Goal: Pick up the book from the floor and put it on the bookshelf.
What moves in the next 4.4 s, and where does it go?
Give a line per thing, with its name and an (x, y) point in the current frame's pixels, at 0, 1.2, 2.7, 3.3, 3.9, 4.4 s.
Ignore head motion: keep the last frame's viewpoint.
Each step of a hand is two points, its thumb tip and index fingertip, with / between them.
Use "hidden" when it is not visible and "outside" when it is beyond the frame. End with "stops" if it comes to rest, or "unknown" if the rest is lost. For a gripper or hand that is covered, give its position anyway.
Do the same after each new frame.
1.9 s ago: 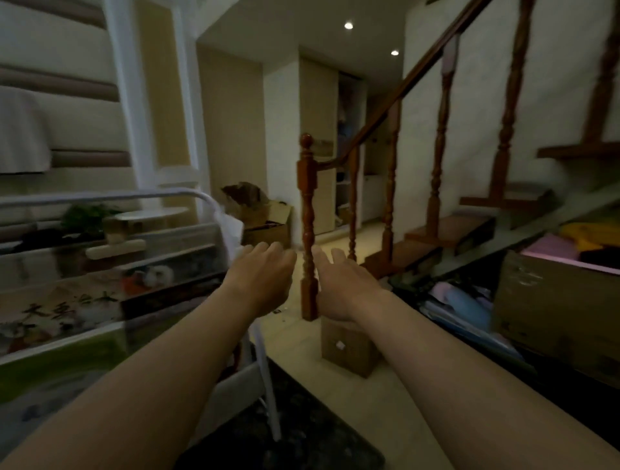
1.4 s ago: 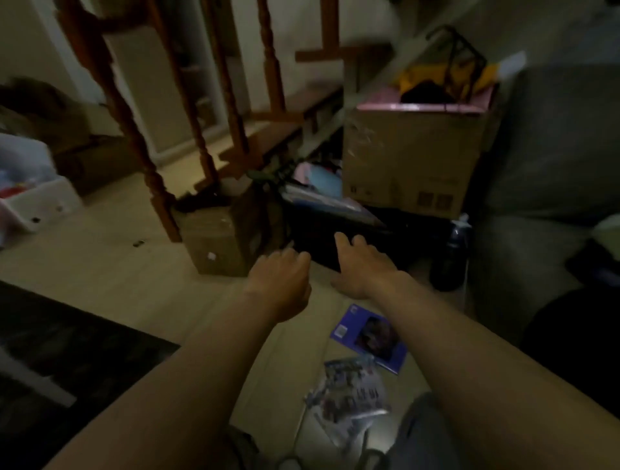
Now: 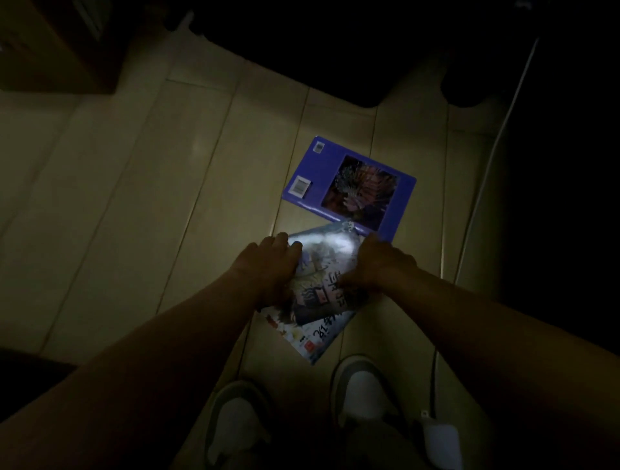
boat picture book (草船借箭): (325, 271) (320, 268) outside hidden hidden hidden
left hand: (293, 293)/(296, 244) (302, 275)/(298, 232) outside unknown
right hand: (336, 283)/(371, 242) (353, 265)/(351, 248) outside unknown

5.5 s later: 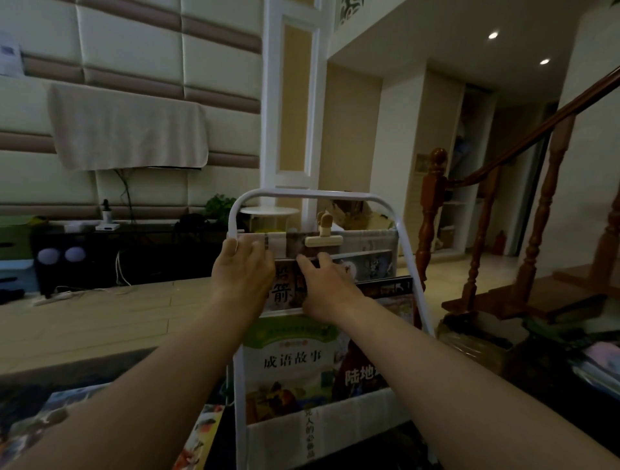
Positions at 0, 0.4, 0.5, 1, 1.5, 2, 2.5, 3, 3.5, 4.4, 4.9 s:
boat picture book (草船借箭): (284, 293) (292, 287) (318, 284) (334, 287) stops
left hand: (254, 278)/(261, 250) (271, 279)/(275, 246) (298, 274)/(295, 239) (495, 294)/(474, 263) outside outside outside outside outside outside outside
right hand: (305, 300)/(300, 253) (315, 296)/(309, 247) (330, 288)/(324, 244) (515, 293)/(506, 260) outside outside outside outside outside outside outside

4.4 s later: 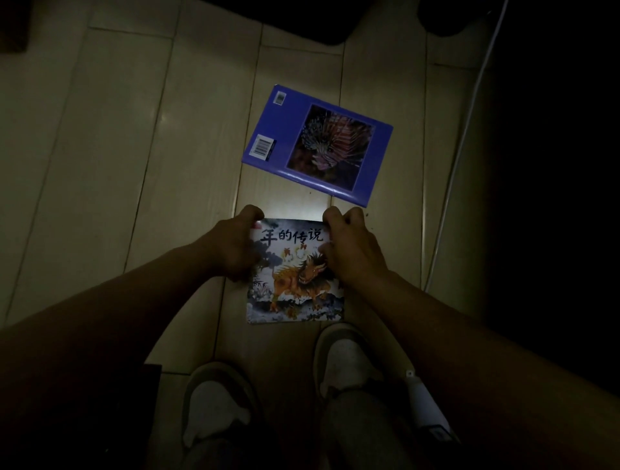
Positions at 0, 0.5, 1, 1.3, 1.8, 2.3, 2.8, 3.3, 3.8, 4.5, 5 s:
orange beast picture book (年的传说): (295, 271) (278, 234) hidden hidden hidden hidden hidden hidden hidden hidden hidden
left hand: (269, 253)/(264, 218) (246, 219)/(235, 181) outside unknown
right hand: (321, 244)/(326, 221) (308, 206)/(306, 174) outside unknown

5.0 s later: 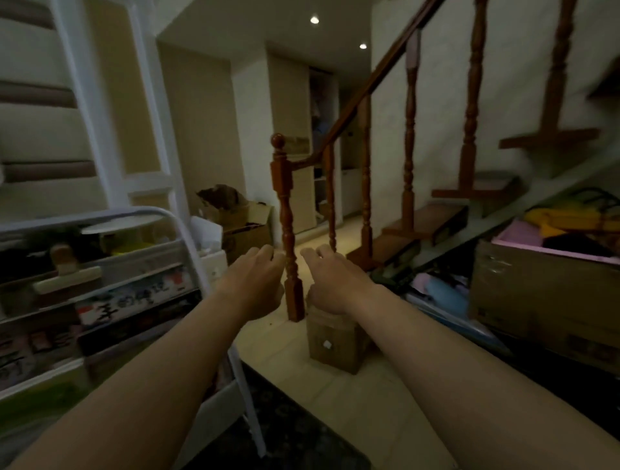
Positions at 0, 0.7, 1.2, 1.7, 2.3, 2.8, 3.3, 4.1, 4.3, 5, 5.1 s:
blue aquatic animals book: outside outside outside outside (486, 464) (488, 451) (480, 416) (397, 288) (324, 278) (131, 343) (133, 358)
left hand: (291, 279)/(288, 266) (454, 402)/(451, 390) outside outside outside (457, 462)/(461, 451) (454, 408)/(455, 398) (353, 272)/(346, 198) (276, 263)/(275, 185) (86, 337)/(80, 268) (92, 346)/(83, 281)
right hand: (320, 286)/(308, 254) (517, 415)/(513, 391) outside outside outside outside/(523, 464) (494, 407)/(513, 395) (408, 256)/(423, 208) (343, 236)/(354, 182) (191, 307)/(169, 249) (193, 315)/(170, 256)

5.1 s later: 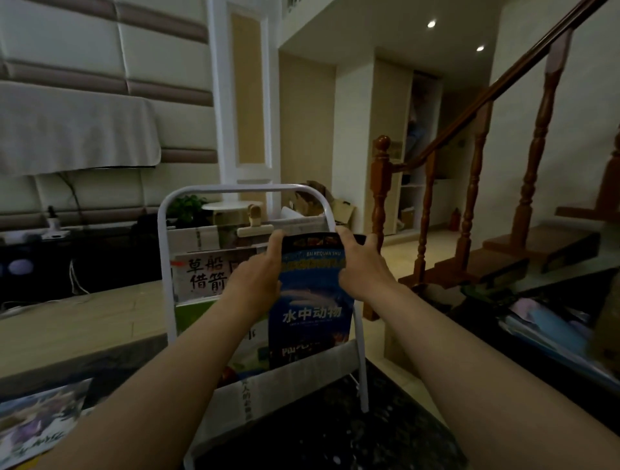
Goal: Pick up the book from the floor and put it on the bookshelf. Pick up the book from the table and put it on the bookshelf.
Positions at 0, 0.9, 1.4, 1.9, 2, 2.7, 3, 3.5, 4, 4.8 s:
blue aquatic animals book: (312, 291) (302, 317) stops
left hand: (277, 278)/(281, 230) (276, 304)/(266, 252) (278, 306)/(269, 256) (278, 307)/(267, 258) (277, 305)/(266, 259) (273, 302)/(263, 260) (274, 303)/(263, 262) (266, 307)/(239, 260) outside/(5, 449) outside
right hand: (347, 272)/(336, 224) (315, 304)/(313, 250) (317, 284)/(316, 259) (320, 288)/(320, 263) (319, 288)/(319, 263) (318, 285)/(317, 262) (320, 285)/(318, 263) (299, 294)/(296, 254) (99, 438)/(118, 375) outside

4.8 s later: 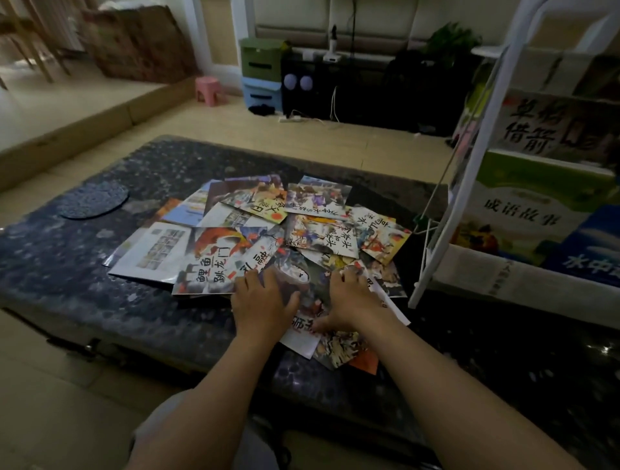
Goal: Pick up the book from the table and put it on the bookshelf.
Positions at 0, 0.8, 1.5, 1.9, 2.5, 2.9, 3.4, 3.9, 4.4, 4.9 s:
dark picture book with jar (司马光砸缸): (302, 302) (328, 279) outside outside (566, 120) (555, 128) (551, 131) (556, 130) stops
colorful picture book with figures and red label: (386, 305) (386, 305) (386, 305) (386, 305) (386, 305) (386, 305) (386, 305) (386, 305) (386, 305) (351, 293)
left hand: (297, 296)/(269, 276) (293, 260)/(289, 246) (549, 72)/outside (557, 51)/outside (487, 115)/(511, 64) (502, 107)/(512, 82) (516, 115)/(513, 83) (416, 160)/(396, 129) (329, 273)/(317, 248) (341, 287)/(328, 269)
right hand: (314, 324)/(337, 268) (356, 273)/(365, 244) outside outside outside (617, 117)/(605, 103) (609, 116)/(603, 105) (478, 142)/(473, 134) (354, 279)/(358, 257) (345, 310)/(361, 272)

